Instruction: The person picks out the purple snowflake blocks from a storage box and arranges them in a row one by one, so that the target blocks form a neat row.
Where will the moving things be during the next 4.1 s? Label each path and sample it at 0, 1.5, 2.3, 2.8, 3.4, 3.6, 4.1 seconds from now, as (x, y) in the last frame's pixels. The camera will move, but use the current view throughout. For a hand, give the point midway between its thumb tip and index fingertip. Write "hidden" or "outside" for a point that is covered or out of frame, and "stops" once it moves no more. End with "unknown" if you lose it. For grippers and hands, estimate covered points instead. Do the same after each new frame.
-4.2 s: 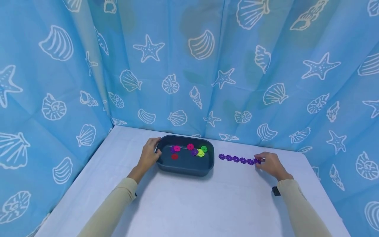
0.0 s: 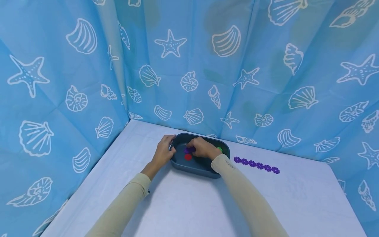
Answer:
purple snowflake block: (191, 149) (257, 145) (285, 171) stops
right hand: (192, 149) (255, 144) (282, 169) (282, 171) (251, 140) (231, 134) (208, 142)

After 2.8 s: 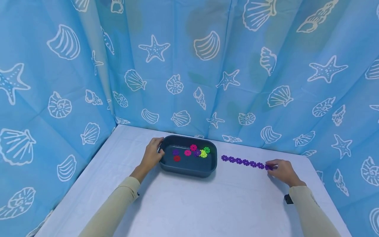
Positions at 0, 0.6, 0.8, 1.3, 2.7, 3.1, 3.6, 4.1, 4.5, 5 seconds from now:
purple snowflake block: (198, 153) (198, 153) (198, 153) (198, 153) hidden (194, 151) (194, 151) (196, 143) (219, 136) (259, 147)
right hand: (266, 166) (236, 138) (217, 133) (196, 142) (196, 153) (195, 152) (194, 151) (197, 142) (219, 135) (257, 147)

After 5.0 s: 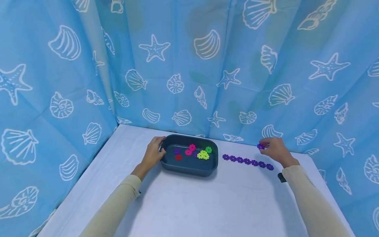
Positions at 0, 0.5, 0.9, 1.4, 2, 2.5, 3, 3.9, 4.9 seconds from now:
purple snowflake block: (261, 146) (278, 164) (278, 168) stops
purple snowflake block: (195, 154) (195, 154) (195, 154) (195, 154) (195, 154) (195, 154) (194, 153) (194, 152) (211, 139)
right hand: (258, 146) (275, 164) (276, 167) (274, 165) (229, 135) (201, 148) (196, 153) (194, 153) (210, 139)

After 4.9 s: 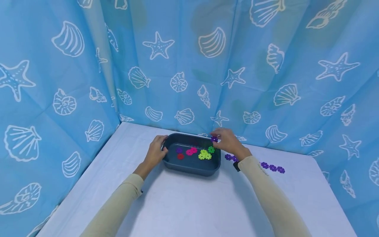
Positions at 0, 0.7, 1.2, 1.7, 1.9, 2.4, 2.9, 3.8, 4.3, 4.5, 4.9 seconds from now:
purple snowflake block: (214, 139) (279, 154) (292, 172) (290, 171) stops
right hand: (213, 139) (273, 153) (286, 170) (284, 169) (284, 169) (257, 138) (203, 124) (181, 147) stops

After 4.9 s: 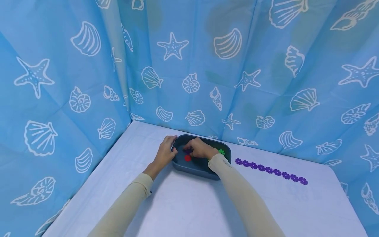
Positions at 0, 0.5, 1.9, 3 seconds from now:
purple snowflake block: (188, 151) (188, 151) (211, 137) (306, 171)
right hand: (189, 150) (187, 152) (210, 139) (298, 171)

